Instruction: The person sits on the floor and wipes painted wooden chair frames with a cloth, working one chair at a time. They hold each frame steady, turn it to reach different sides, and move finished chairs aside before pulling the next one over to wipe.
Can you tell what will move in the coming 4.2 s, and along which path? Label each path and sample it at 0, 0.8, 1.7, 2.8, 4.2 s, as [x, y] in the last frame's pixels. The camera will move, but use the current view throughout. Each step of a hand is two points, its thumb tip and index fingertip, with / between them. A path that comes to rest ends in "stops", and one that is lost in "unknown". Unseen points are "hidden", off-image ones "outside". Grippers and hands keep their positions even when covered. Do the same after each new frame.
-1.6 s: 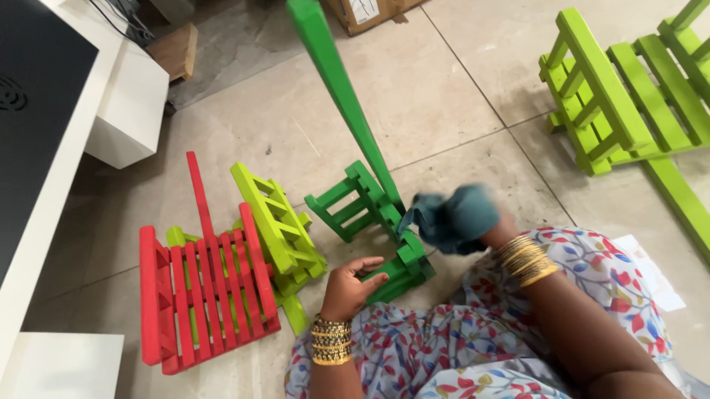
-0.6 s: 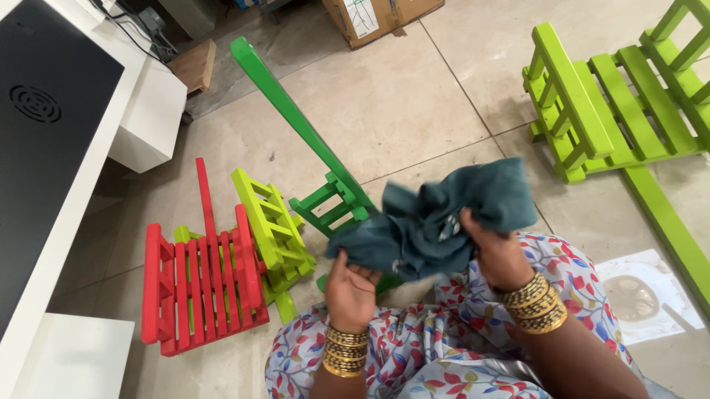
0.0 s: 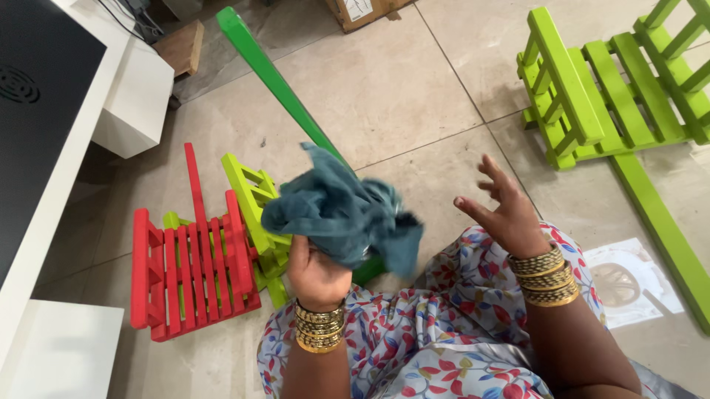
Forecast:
teal cloth: [342, 216] [423, 224] [401, 261] [449, 217] [424, 196]
left hand: [294, 228]/[312, 198] [260, 252]/[271, 233] [402, 264]/[399, 238] [429, 261]/[434, 249] [219, 230]/[237, 231]
right hand: [451, 214]/[477, 159] [506, 172]/[514, 147] [423, 207]/[410, 150] [500, 150]/[480, 165] [641, 104]/[644, 77]

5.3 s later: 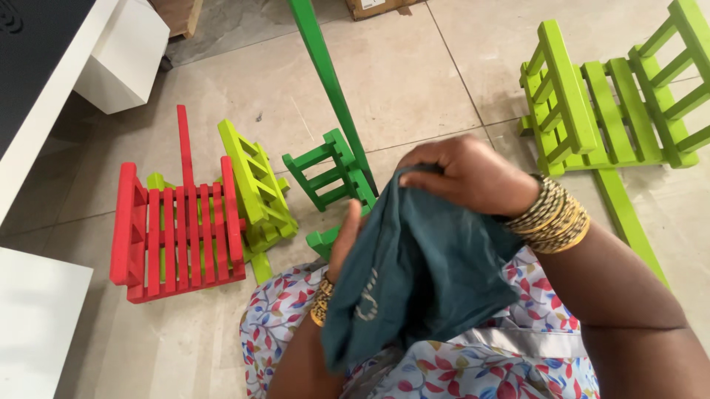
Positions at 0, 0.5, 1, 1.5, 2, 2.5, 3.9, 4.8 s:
teal cloth: [419, 266] [436, 195] [451, 202] [425, 238] [433, 232] [413, 227] [355, 135] [400, 197]
dark green wooden chair frame: [342, 186] [342, 186] [342, 186] [342, 186] [342, 186] [342, 186] [335, 172] [357, 171]
left hand: [360, 264]/[373, 211] [386, 305]/[367, 207] [410, 224]/[386, 182] [390, 176]/[401, 173] [404, 226]/[412, 207] [356, 214]/[366, 205] [379, 207]/[365, 187] [354, 196]/[338, 170]
right hand: [404, 179]/[401, 166] [432, 123]/[435, 121] [440, 130]/[443, 127] [412, 183]/[419, 152] [440, 161]/[439, 119] [421, 201]/[421, 178] [364, 143]/[356, 114] [401, 203]/[402, 179]

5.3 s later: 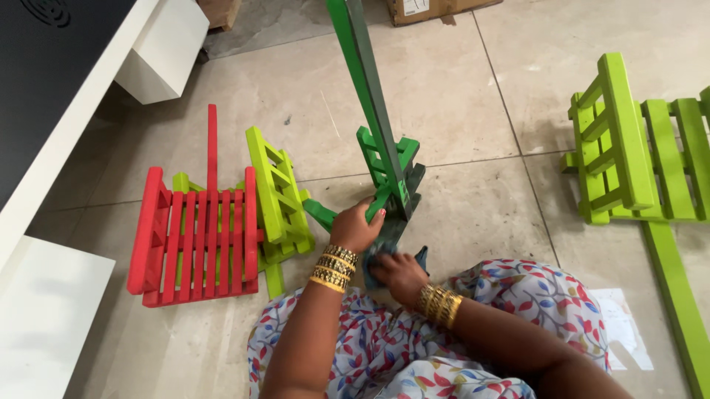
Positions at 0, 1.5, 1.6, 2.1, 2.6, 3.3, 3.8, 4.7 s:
teal cloth: [388, 264] [435, 234] [435, 222] [471, 205] [538, 236] [513, 224] [503, 231] [498, 233]
dark green wooden chair frame: [383, 199] [390, 205] [394, 194] [424, 201] [453, 222] [211, 200] [208, 188] [223, 195]
left hand: [384, 210]/[374, 198] [376, 225]/[369, 211] [388, 221]/[383, 211] [434, 232]/[415, 212] [441, 260]/[417, 238] [193, 146]/[166, 168] [197, 109]/[189, 128] [269, 140]/[242, 137]
right hand: [392, 285]/[375, 269] [434, 224]/[446, 208] [435, 215]/[452, 201] [455, 191]/[480, 174] [532, 211]/[552, 200] [509, 209]/[515, 204] [494, 217]/[508, 208] [485, 217]/[502, 209]

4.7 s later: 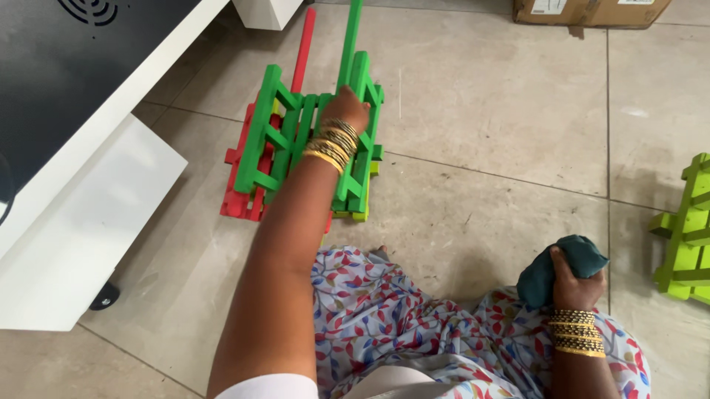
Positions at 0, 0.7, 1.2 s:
teal cloth: [560, 268] [542, 264] [408, 196]
dark green wooden chair frame: [311, 139] [337, 144] [352, 150]
left hand: [369, 101]/[344, 89] [395, 170]/[376, 135] [332, 136]/[294, 114]
right hand: [553, 247]/[573, 246] [532, 244]/[551, 241] [397, 178]/[404, 175]

